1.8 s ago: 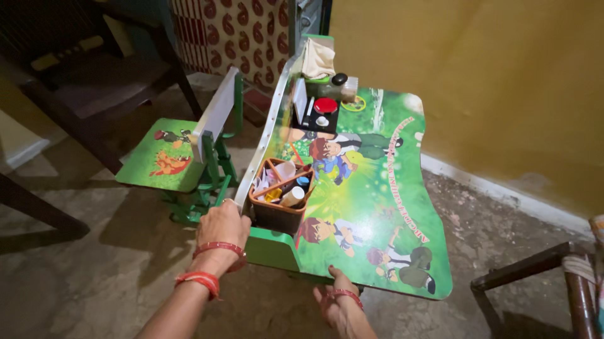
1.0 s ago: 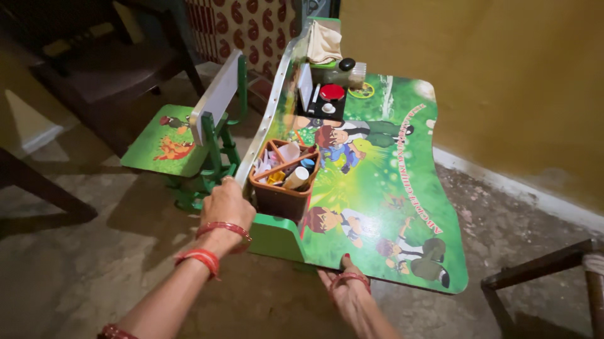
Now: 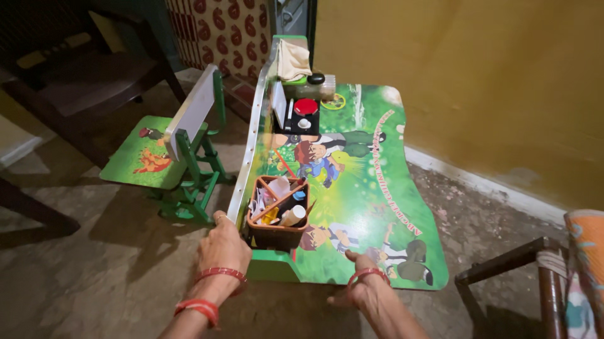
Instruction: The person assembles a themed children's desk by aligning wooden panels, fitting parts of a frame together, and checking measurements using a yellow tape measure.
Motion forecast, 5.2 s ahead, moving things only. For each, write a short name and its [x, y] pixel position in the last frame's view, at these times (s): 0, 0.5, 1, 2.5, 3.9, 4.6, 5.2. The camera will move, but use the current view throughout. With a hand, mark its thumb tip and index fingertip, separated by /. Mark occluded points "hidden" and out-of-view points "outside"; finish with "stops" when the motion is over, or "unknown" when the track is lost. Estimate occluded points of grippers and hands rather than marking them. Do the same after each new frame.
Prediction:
green cartoon children's desk: [335, 182] [238, 159] stops
left hand: [232, 237]/[221, 223] [226, 202]/[211, 177] [260, 170]/[259, 156] outside outside outside outside/[65, 2]
right hand: [346, 252]/[351, 280] [395, 187]/[389, 189] [478, 83]/[451, 97] outside outside outside outside

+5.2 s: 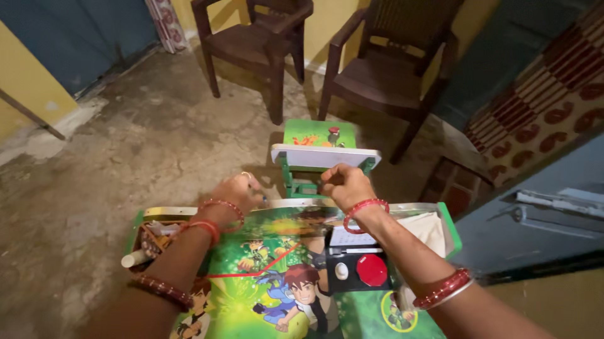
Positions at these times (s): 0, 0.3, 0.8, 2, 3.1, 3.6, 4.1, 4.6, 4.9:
green cartoon children's desk: [288, 287] [288, 287] [258, 279] [232, 278] [229, 281] [127, 302] stops
left hand: [262, 198]/[253, 188] [231, 198]/[220, 195] [227, 214]/[203, 214] [177, 231]/[174, 225] [187, 233]/[172, 231] [198, 227]/[179, 206] [193, 274]/[194, 247] [160, 269]/[174, 242] [141, 256]/[164, 224]
right hand: [327, 187]/[326, 179] [313, 210]/[316, 190] [312, 219]/[312, 205] [288, 204]/[281, 200] [278, 219]/[274, 188] [278, 219]/[273, 190] [276, 216]/[275, 191] [232, 223]/[240, 192] [208, 237]/[221, 206]

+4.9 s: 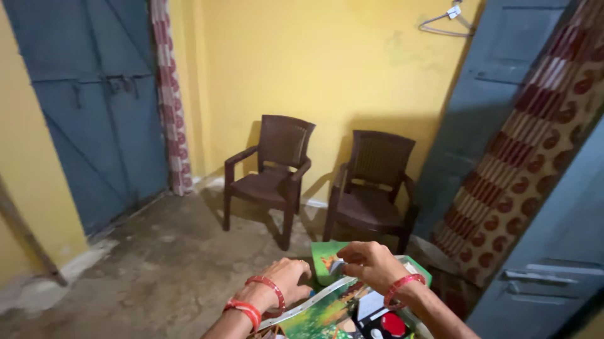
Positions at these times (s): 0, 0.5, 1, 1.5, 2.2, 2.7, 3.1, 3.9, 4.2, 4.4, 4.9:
left hand: [307, 293]/[307, 277] [304, 251]/[304, 235] [310, 248]/[316, 232] [290, 258]/[302, 243] [311, 272]/[324, 260] [327, 277]/[346, 268] [353, 272]/[370, 266] [413, 271]/[433, 273] [405, 266]/[422, 272] [399, 258]/[414, 259] [394, 263]/[405, 261]
right hand: [345, 269]/[341, 255] [338, 237]/[335, 223] [339, 236]/[338, 225] [319, 261]/[324, 252] [338, 266]/[341, 261] [359, 275]/[364, 273] [389, 267]/[392, 266] [428, 272]/[432, 274] [417, 271]/[421, 274] [407, 260]/[412, 261] [382, 264]/[396, 268]

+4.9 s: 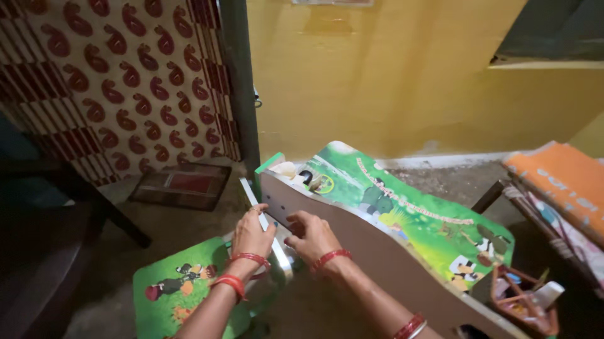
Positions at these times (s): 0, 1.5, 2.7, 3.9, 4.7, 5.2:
green cartoon children's desk: [392, 240] [392, 240] [392, 240] [392, 240] [392, 240] [378, 256]
small green children's chair: [212, 278] [184, 298] [147, 290] [211, 251] stops
left hand: [272, 223]/[264, 205] [243, 254]/[241, 230] [203, 221]/[171, 205] [399, 232]/[400, 215] [431, 311]/[436, 292] [431, 322]/[420, 303]
right hand: [289, 239]/[290, 219] [217, 289]/[231, 287] [205, 251]/[208, 239] [414, 243]/[409, 229] [462, 337]/[469, 317] outside/[459, 333]

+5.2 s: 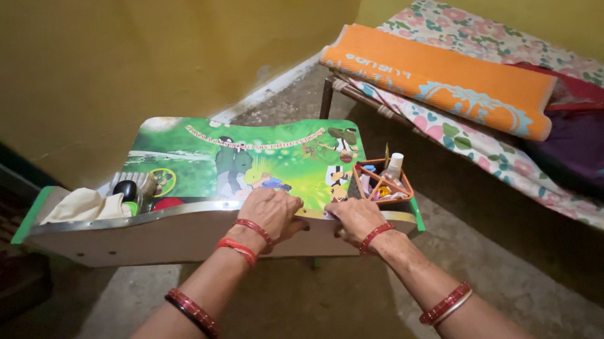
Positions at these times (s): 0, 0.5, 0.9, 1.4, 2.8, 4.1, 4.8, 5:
green cartoon children's desk: [247, 188] [252, 187] [241, 184] [253, 195] [242, 180] [238, 196] [243, 194] [239, 191]
left hand: [305, 227]/[289, 215] [295, 224]/[280, 212] [291, 223]/[278, 214] [324, 222]/[313, 216] [194, 233]/[197, 213] [150, 276]/[152, 264] [178, 295]/[183, 282] [191, 315]/[193, 293]
right hand: [340, 233]/[334, 216] [336, 226]/[327, 217] [334, 223]/[328, 216] [363, 215]/[353, 211] [233, 230]/[230, 210] [181, 260]/[177, 262] [204, 268]/[201, 269] [225, 274]/[221, 273]

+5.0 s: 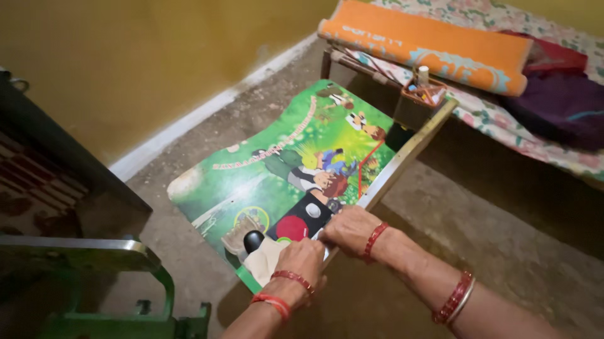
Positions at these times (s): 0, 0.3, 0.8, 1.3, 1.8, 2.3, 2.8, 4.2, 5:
green cartoon children's desk: [307, 174] [309, 175] [308, 176] [323, 171] [323, 171] [323, 171] [323, 171] [323, 171] [335, 164]
left hand: [320, 283]/[312, 266] [347, 280]/[341, 261] [358, 284]/[351, 266] [352, 203]/[344, 186] [322, 149]/[330, 143] [371, 110]/[378, 108] [400, 110]/[405, 112] [438, 100]/[428, 104] [459, 126]/[441, 117]
right hand: [336, 241]/[331, 242] [358, 244]/[357, 245] [366, 242]/[364, 244] [358, 205]/[354, 188] [364, 152]/[367, 141] [407, 108]/[405, 107] [429, 120]/[426, 120] [440, 114]/[460, 100] [449, 139]/[459, 131]

